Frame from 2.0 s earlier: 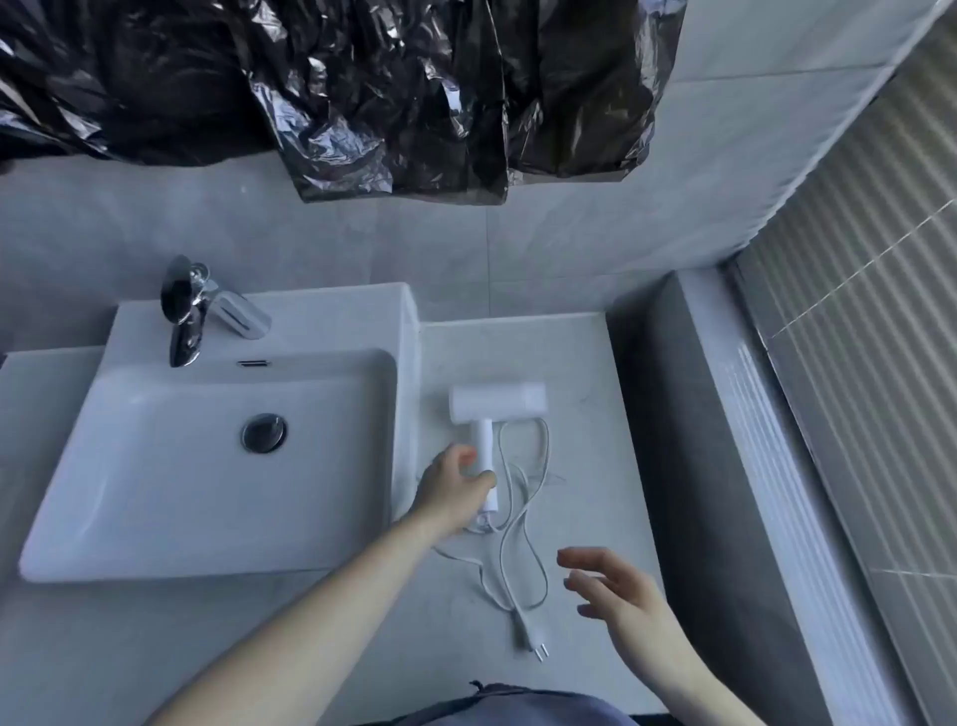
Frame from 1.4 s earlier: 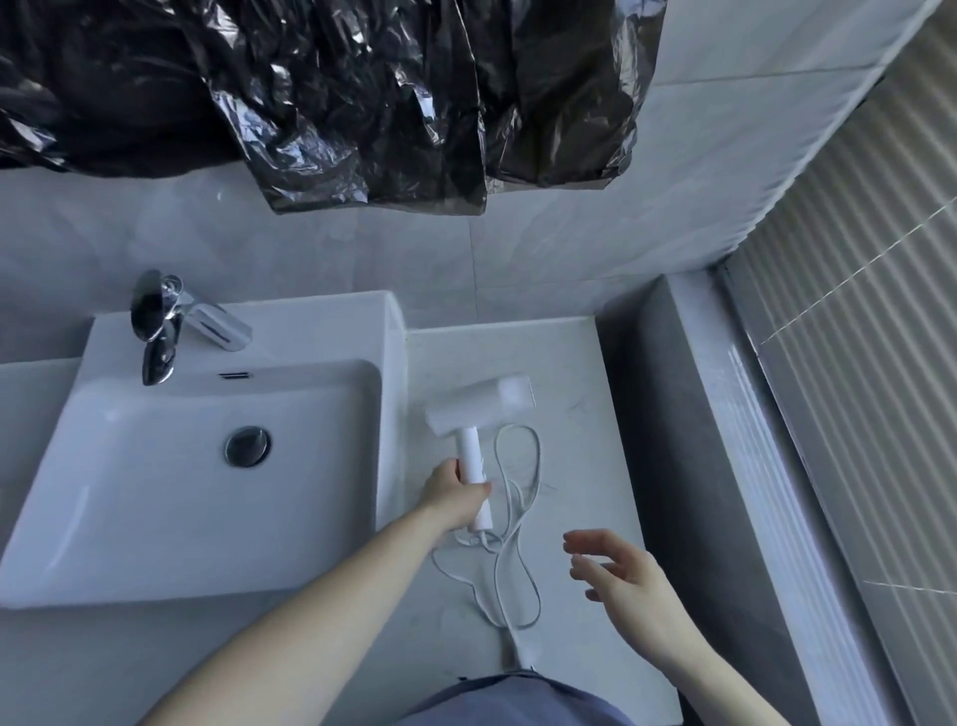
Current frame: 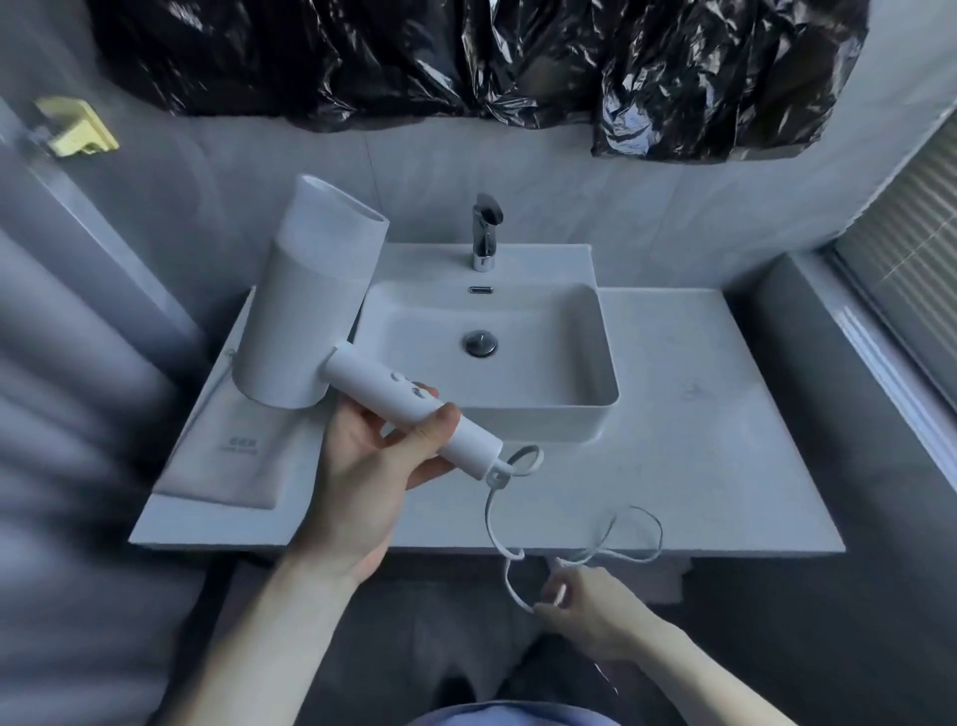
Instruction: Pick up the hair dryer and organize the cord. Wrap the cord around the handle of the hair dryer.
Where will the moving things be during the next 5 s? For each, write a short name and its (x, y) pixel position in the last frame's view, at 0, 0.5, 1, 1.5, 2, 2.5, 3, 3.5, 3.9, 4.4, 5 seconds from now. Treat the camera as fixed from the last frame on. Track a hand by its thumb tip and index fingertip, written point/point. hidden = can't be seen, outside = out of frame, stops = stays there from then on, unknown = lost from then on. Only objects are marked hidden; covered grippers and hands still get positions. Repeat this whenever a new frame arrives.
white hair dryer with cord: (341, 356) (413, 424) (399, 488) (292, 595) (338, 571) (342, 665) (290, 710) outside outside outside outside
left hand: (450, 415)/(425, 397) (532, 505)/(482, 468) (439, 550)/(436, 510) (274, 639)/(283, 523) (329, 571)/(332, 562) (336, 682)/(346, 643) outside outside outside outside outside
right hand: (537, 609)/(547, 606) (530, 575)/(534, 559) (489, 588)/(536, 616) (406, 625)/(409, 668) (435, 555)/(419, 568) (447, 677)/(428, 649) (453, 714)/outside outside outside outside outside

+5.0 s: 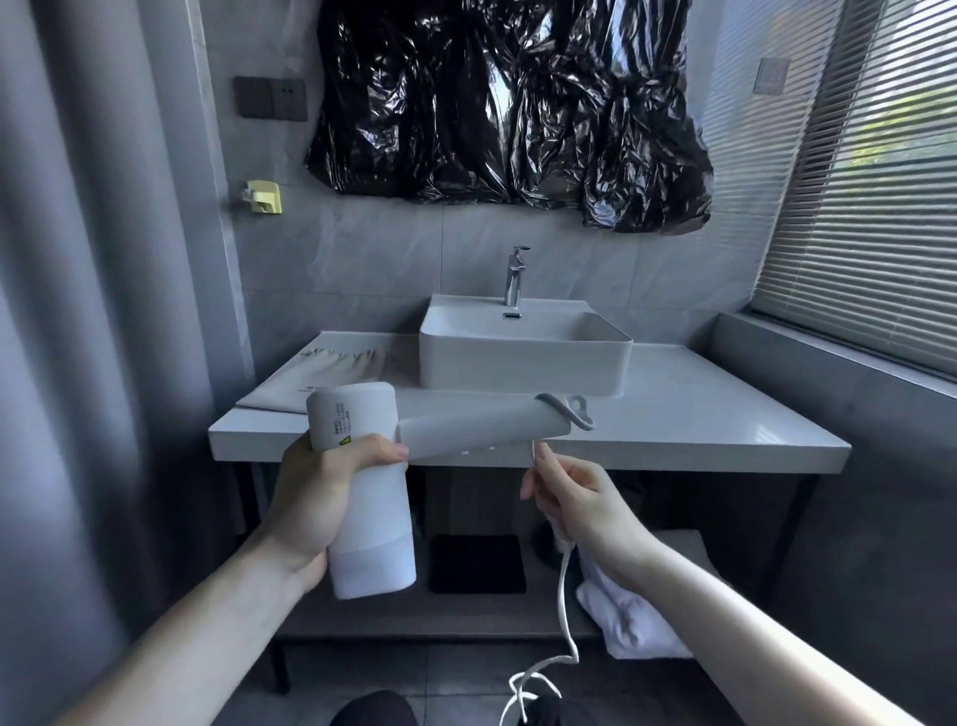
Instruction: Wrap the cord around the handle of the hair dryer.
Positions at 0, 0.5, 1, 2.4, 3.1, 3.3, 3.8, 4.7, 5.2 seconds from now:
white hair dryer with cord: (399, 454) (357, 417) (374, 451) (373, 444) (418, 504) (410, 504) (388, 459) (392, 489) (398, 509)
left hand: (404, 460)/(399, 449) (365, 415)/(347, 406) (392, 458)/(364, 439) (381, 447)/(364, 440) (423, 514)/(407, 495) (410, 514)/(402, 495) (388, 471)/(397, 464) (399, 505)/(369, 462) (400, 530)/(389, 509)
right hand: (536, 442)/(530, 498) (519, 525)/(548, 573) (548, 453)/(579, 496) (531, 505)/(539, 572) (551, 413)/(574, 446) (556, 395)/(578, 429) (538, 449)/(524, 488) (533, 493)/(555, 516) (547, 418)/(572, 431)

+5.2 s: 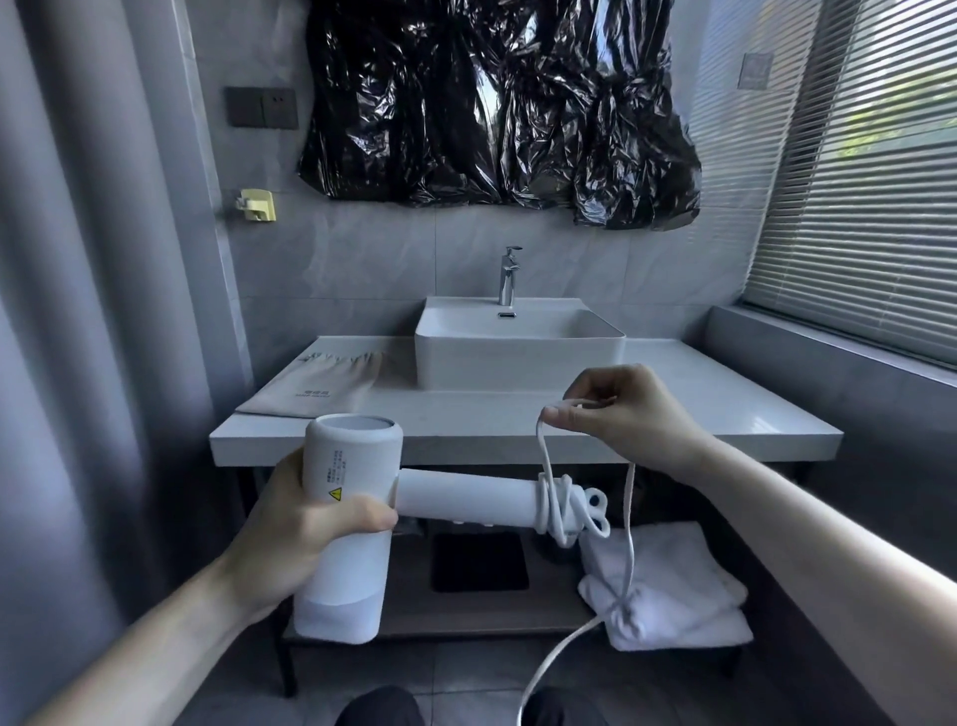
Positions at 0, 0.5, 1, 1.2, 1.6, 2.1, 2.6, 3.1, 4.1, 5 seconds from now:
white hair dryer with cord: (393, 504) (375, 455) (357, 432) (369, 442) (386, 490) (390, 498) (367, 457) (330, 450) (392, 509) (373, 465)
left hand: (395, 523)/(384, 504) (372, 469)/(379, 454) (365, 437)/(343, 422) (379, 453)/(351, 428) (393, 503)/(368, 479) (391, 515)/(382, 492) (369, 471)/(374, 456) (340, 452)/(323, 441) (402, 524)/(375, 486) (375, 477)/(367, 460)
right hand: (536, 413)/(562, 425) (527, 444)/(519, 498) (512, 507)/(540, 562) (523, 483)/(557, 528) (547, 410)/(570, 454) (533, 405)/(543, 447) (511, 470)/(509, 535) (527, 499)/(562, 540) (521, 406)/(533, 429) (526, 463)/(517, 513)

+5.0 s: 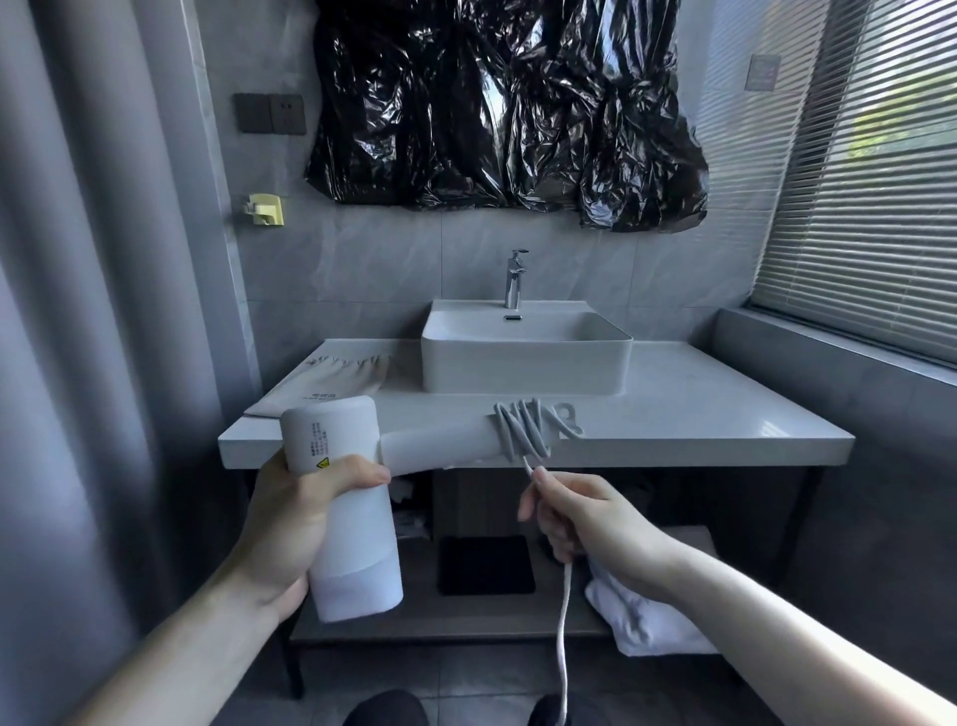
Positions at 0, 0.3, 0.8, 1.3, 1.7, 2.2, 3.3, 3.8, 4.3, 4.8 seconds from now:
white hair dryer with cord: (381, 470) (343, 420) (332, 435) (402, 489) (419, 495) (378, 450) (371, 466) (399, 491) (393, 505) (351, 459)
left hand: (383, 482)/(375, 465) (347, 424)/(340, 414) (349, 433)/(310, 417) (411, 507)/(381, 463) (422, 516)/(410, 494) (378, 468)/(374, 454) (382, 477)/(355, 447) (403, 507)/(380, 470) (385, 527)/(386, 497) (356, 476)/(356, 455)
right hand: (534, 468)/(525, 518) (521, 519)/(522, 582) (520, 486)/(516, 517) (536, 374)/(550, 413) (530, 378)/(542, 404) (521, 433)/(516, 493) (535, 409)/(563, 454) (537, 369)/(547, 412) (531, 394)/(555, 435) (530, 474)/(524, 537)

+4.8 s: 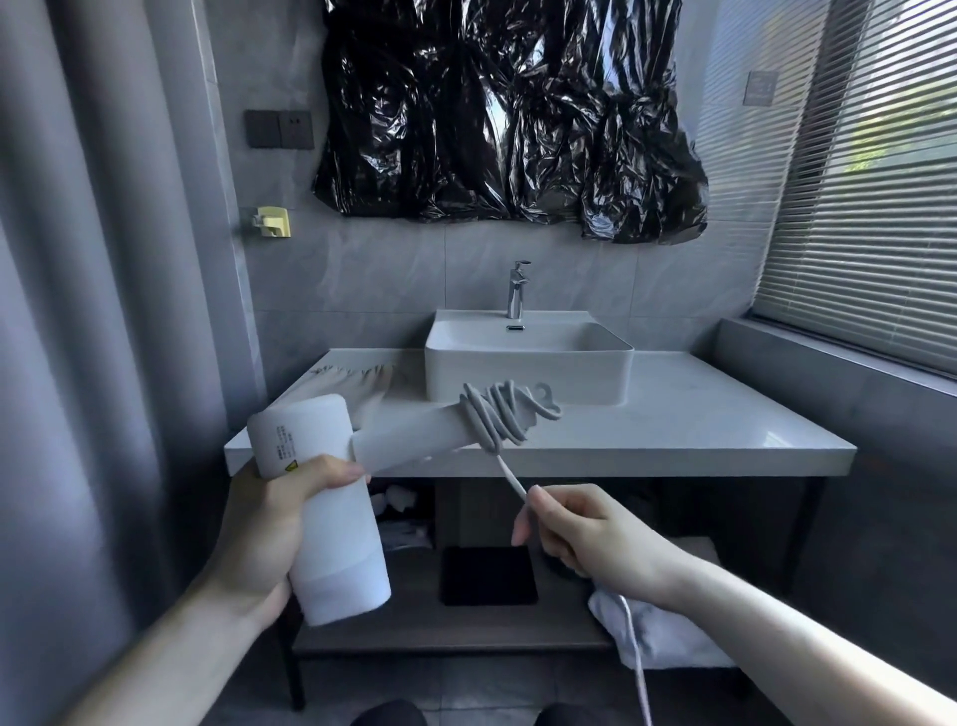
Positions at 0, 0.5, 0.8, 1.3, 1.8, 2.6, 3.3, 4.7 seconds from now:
white hair dryer with cord: (356, 467) (342, 469) (356, 488) (418, 543) (419, 552) (364, 476) (382, 519) (369, 647)
left hand: (362, 483)/(361, 463) (347, 471)/(330, 460) (371, 492)/(340, 473) (422, 561)/(407, 502) (419, 577)/(403, 535) (374, 489)/(362, 470) (388, 534)/(360, 492) (379, 670)/(367, 643)
right hand: (531, 482)/(525, 544) (518, 557)/(508, 588) (516, 527)/(532, 559) (523, 447)/(542, 453) (534, 455)/(555, 465) (514, 530)/(520, 593) (523, 492)/(543, 517) (512, 669)/(487, 719)

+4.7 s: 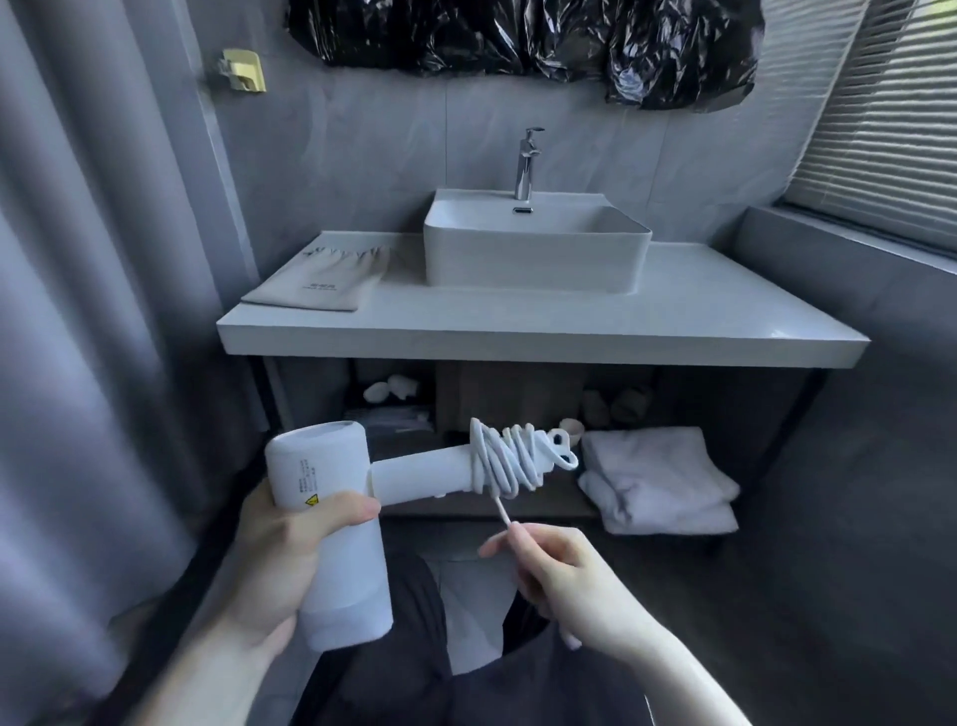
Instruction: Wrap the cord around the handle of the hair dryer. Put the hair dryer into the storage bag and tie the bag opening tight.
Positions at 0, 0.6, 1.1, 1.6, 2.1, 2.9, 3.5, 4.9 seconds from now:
white hair dryer with cord: (371, 497) (353, 595) (404, 643) (425, 663) (409, 641) (400, 610) (450, 495) (504, 314)
beige drawstring storage bag: (321, 278) (321, 278) (321, 278) (321, 278) (321, 278) (321, 278) (321, 278) (306, 296)
left hand: (380, 513)/(367, 491) (362, 599)/(337, 564) (406, 659)/(391, 595) (416, 691)/(411, 614) (411, 665)/(397, 612) (403, 638)/(391, 574) (457, 503)/(452, 447) (367, 278)/(349, 292)
right hand: (510, 521)/(485, 561) (503, 626)/(501, 639) (520, 566)/(505, 559) (507, 592)/(488, 559) (507, 567)/(485, 548) (472, 558)/(498, 606) (497, 542)/(511, 544) (494, 351)/(501, 373)

